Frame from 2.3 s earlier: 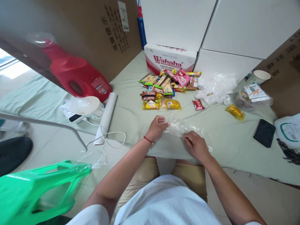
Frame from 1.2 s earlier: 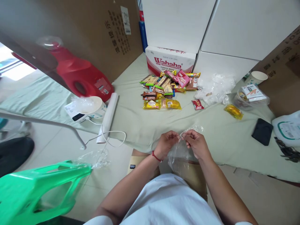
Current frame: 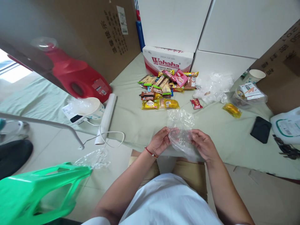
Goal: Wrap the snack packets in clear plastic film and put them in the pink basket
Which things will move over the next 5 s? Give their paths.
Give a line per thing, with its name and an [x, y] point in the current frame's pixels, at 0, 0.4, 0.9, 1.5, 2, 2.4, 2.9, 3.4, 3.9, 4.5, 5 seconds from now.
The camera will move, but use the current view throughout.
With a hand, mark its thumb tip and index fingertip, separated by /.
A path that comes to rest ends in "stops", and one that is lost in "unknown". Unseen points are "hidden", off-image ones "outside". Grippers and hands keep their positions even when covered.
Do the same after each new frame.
clear plastic film sheet: [182, 131] [185, 144] [185, 143] [186, 138] [178, 132] [180, 134] [185, 132] [182, 133] [184, 136] [181, 127] [183, 136]
left hand: [172, 130]/[168, 133] [178, 132]/[173, 133] [182, 131]/[179, 133] [177, 127]/[174, 130] [154, 118]/[154, 120] [157, 128]/[161, 127] [169, 131]/[173, 124] [170, 133]/[174, 123] [168, 136]/[171, 126] [176, 133]/[177, 127] [170, 125]/[170, 116]
right hand: [193, 134]/[190, 132] [189, 133]/[189, 132] [191, 132]/[190, 130] [192, 131]/[193, 133] [200, 125]/[203, 127] [197, 125]/[201, 126] [200, 136]/[199, 125] [185, 133]/[186, 127] [194, 119]/[197, 121] [185, 133]/[180, 126] [199, 136]/[194, 135]

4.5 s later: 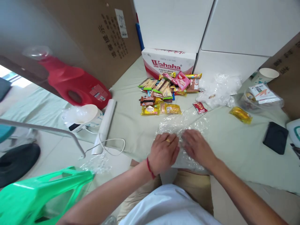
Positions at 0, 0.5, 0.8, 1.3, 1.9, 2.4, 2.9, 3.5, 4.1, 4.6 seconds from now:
clear plastic film sheet: [184, 136] [186, 145] [180, 142] [180, 145] [181, 146] [178, 144] [178, 145] [183, 148] [181, 146] [180, 146]
green-edged wafer snack packets: [162, 85] [162, 85] [162, 85] [162, 85] [168, 86] [158, 85] [156, 86] [181, 137] [186, 136] [184, 138]
pink snack packet: [182, 81] [182, 81] [182, 81] [182, 81] [184, 81] [183, 99] stops
left hand: [178, 144]/[179, 136] [172, 132]/[172, 122] [172, 132]/[171, 122] [172, 132]/[172, 122] [172, 133]/[171, 122] [172, 132]/[171, 122] [172, 132]/[171, 122] [169, 130]/[172, 121] [170, 130]/[171, 121] [165, 127]/[166, 119]
right hand: [188, 142]/[183, 135] [204, 147]/[199, 145] [172, 94]/[176, 98] [163, 84]/[171, 87] [167, 85]/[168, 82] [154, 82]/[162, 82] [155, 91]/[160, 84] [183, 144]/[181, 130] [188, 142]/[185, 132] [187, 144]/[185, 131]

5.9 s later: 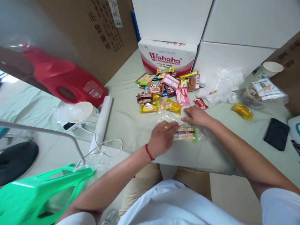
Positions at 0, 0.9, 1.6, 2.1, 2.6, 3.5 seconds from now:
clear plastic film sheet: [183, 126] [184, 127] [183, 134] [183, 135] [186, 134] [189, 132]
left hand: [169, 133]/[179, 128] [177, 139]/[186, 134] [174, 140]/[183, 138] [166, 123]/[163, 126] [176, 133]/[181, 134] [184, 140]/[185, 138]
right hand: [183, 118]/[185, 113] [184, 117]/[184, 118] [187, 142]/[181, 143] [187, 149]/[181, 146] [187, 154]/[182, 153] [191, 140]/[186, 138]

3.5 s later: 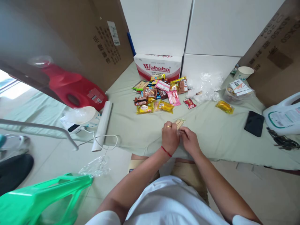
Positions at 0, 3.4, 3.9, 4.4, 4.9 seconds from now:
clear plastic film sheet: [179, 125] hidden hidden [242, 82] [242, 82]
green-edged wafer snack packets: [179, 125] hidden hidden [242, 82] [242, 82]
left hand: [176, 133]/[177, 131] [152, 136]/[155, 135] [153, 136]/[155, 135] [153, 136]/[155, 135] [150, 136]/[153, 137]

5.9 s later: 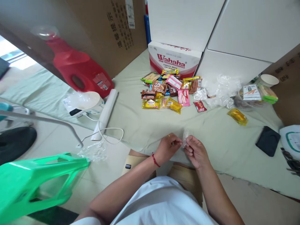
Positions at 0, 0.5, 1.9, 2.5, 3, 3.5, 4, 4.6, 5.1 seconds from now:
clear plastic film sheet: [185, 140] [179, 133] [175, 135] [181, 142] [181, 140] [180, 137] [177, 148] [182, 129] [183, 122]
left hand: [182, 143]/[182, 143] [173, 133]/[170, 136] [169, 132]/[167, 135] [164, 131]/[161, 134] [152, 129]/[149, 131] [159, 134]/[155, 131] [160, 134]/[157, 137] [167, 118]/[162, 124] [171, 109]/[166, 124]
right hand: [188, 138]/[188, 141] [190, 140]/[190, 143] [199, 145]/[198, 143] [195, 138]/[195, 139] [211, 140]/[212, 143] [183, 144]/[183, 146] [195, 147]/[196, 151] [199, 119]/[199, 120] [185, 145]/[180, 133]

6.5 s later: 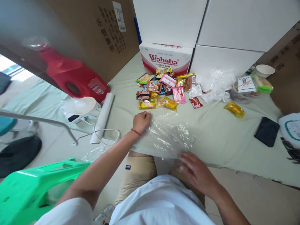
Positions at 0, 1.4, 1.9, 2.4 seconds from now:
clear plastic film sheet: [171, 134] [180, 132] [183, 135] [186, 134]
left hand: [150, 112]/[149, 119] [165, 118]/[169, 114] [166, 122]/[169, 114] [165, 123]/[168, 115]
right hand: [183, 166]/[178, 158] [172, 141]/[172, 143] [170, 157]/[169, 159] [166, 140]/[166, 141]

